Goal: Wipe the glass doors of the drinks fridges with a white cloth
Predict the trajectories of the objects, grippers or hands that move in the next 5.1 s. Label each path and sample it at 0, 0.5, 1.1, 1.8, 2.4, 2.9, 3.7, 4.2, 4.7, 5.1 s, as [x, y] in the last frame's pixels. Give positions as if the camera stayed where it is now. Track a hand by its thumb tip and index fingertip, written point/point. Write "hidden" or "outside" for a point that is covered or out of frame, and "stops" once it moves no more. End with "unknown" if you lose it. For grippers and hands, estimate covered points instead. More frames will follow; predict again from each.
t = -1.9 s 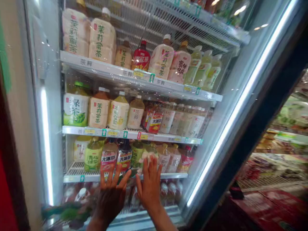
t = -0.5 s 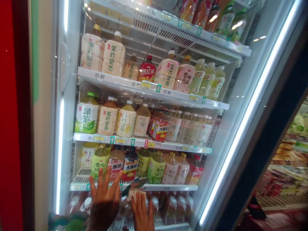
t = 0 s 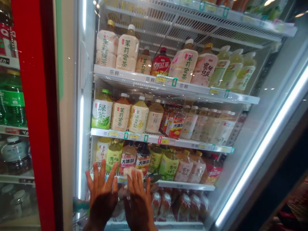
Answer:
white cloth: [132, 173] [135, 163] [160, 153] [206, 162] [180, 182] [145, 182] [134, 194] [148, 183] [182, 166] [189, 185]
left hand: [115, 178]/[116, 164] [117, 177]/[118, 164] [133, 176]/[136, 163] [166, 183]/[169, 170] [159, 184]/[163, 171] [126, 171]/[125, 159] [112, 177]/[111, 162] [134, 183]/[136, 169] [151, 183]/[154, 170] [157, 184]/[160, 171]
right hand: [125, 192]/[127, 174] [130, 182]/[130, 167] [151, 177]/[157, 162] [190, 181]/[203, 169] [171, 193]/[179, 180] [137, 191]/[140, 175] [128, 203]/[128, 187] [144, 196]/[146, 180] [170, 184]/[178, 169] [182, 193]/[190, 179]

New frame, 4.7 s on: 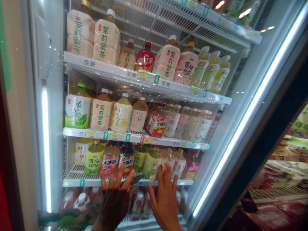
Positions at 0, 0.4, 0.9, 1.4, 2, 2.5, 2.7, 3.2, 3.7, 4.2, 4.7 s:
white cloth: [163, 169] [170, 187] [162, 153] [127, 156] [109, 197] [116, 189] [133, 154] [126, 156] [124, 137] [127, 113] [156, 130]
left hand: [131, 189]/[133, 175] [137, 189]/[141, 176] [132, 189]/[135, 175] [98, 183]/[96, 169] [92, 185]/[92, 169] [95, 182]/[95, 167] [102, 183]/[100, 168] [110, 178]/[110, 165] [96, 173]/[93, 157] [103, 172]/[101, 156] [125, 172]/[127, 157]
right hand: [151, 188]/[159, 172] [163, 196]/[171, 182] [147, 180]/[157, 165] [117, 182]/[121, 165] [105, 202]/[103, 188] [114, 203]/[108, 189] [124, 180]/[123, 164] [127, 183]/[121, 164] [125, 168]/[118, 148] [124, 150]/[118, 127] [151, 160]/[146, 142]

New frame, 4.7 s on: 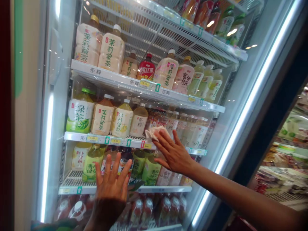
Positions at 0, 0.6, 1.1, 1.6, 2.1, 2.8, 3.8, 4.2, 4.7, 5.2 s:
white cloth: [157, 134] [155, 156] [131, 153] [108, 135] [113, 119] [133, 178] [153, 161] [138, 156] hidden hidden
left hand: [126, 176]/[130, 161] [134, 164]/[137, 149] [110, 162]/[109, 145] [86, 166]/[84, 146] [88, 164]/[85, 145] [115, 166]/[111, 148] [130, 170]/[132, 154] [153, 182]/[165, 165] [152, 165]/[169, 164] [153, 159]/[170, 158]
right hand: [152, 164]/[147, 146] [158, 184]/[152, 160] [138, 184]/[130, 159] [111, 174]/[103, 145] [112, 161]/[106, 133] [144, 194]/[131, 176] [156, 186]/[150, 163] [147, 184]/[140, 168] [179, 158]/[183, 141] [181, 158]/[185, 142]

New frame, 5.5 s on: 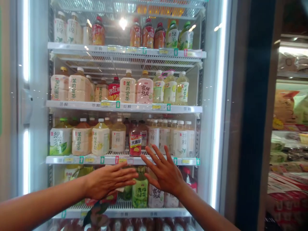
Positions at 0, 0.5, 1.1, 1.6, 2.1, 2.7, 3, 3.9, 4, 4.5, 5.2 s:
white cloth: hidden hidden hidden hidden hidden [99, 152] hidden hidden hidden [96, 183] [119, 159]
left hand: [121, 185]/[136, 176] [122, 198]/[136, 191] [122, 187]/[136, 179] [121, 186]/[135, 178] [114, 191]/[127, 182] [102, 172]/[112, 161] [100, 189]/[111, 178] [88, 180]/[94, 167] [88, 193]/[97, 180] [102, 197]/[112, 186] [124, 174]/[132, 160]
right hand: [145, 174]/[141, 157] [145, 174]/[140, 157] [144, 173]/[141, 156] [144, 173]/[141, 156] [143, 173]/[140, 156] stops

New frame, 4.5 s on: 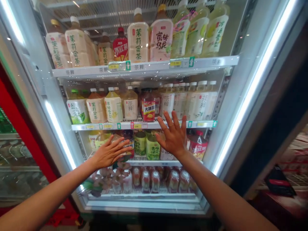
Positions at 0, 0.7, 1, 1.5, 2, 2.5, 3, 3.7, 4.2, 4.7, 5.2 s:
white cloth: [117, 141] [134, 121] [134, 124] [133, 129] [120, 129] [110, 140] [98, 138] [112, 144] [121, 147] [95, 141] [84, 136]
left hand: [123, 151]/[131, 143] [140, 134]/[148, 121] [143, 147]/[152, 136] [138, 142]/[148, 132] [126, 142]/[134, 133] [118, 149]/[123, 140] [110, 149]/[112, 138] [130, 167]/[140, 160] [125, 154]/[133, 146] [106, 149]/[106, 138] [93, 142]/[82, 128]
right hand: [155, 132]/[159, 118] [156, 132]/[158, 117] [156, 132]/[159, 116] [156, 132]/[160, 117] [155, 134]/[158, 119] [145, 155]/[145, 143] [142, 161]/[145, 148] unknown

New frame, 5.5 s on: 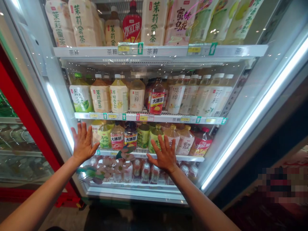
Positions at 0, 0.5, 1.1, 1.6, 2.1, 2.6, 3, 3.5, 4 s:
white cloth: [90, 135] [107, 134] [125, 126] [192, 124] [273, 44] [206, 77] [197, 83] [204, 59] [197, 61]
left hand: [100, 138]/[90, 123] [116, 139]/[112, 122] [132, 134]/[137, 122] [188, 131]/[193, 114] [174, 97]/[186, 86] [169, 104]/[186, 83] [163, 115]/[176, 96] stops
right hand: [147, 152]/[152, 140] [147, 152]/[151, 140] [147, 152]/[150, 139] [194, 141]/[188, 124] [265, 68]/[247, 54] [175, 107]/[198, 81] [175, 110]/[188, 87] [180, 91]/[194, 63] [177, 91]/[194, 61]

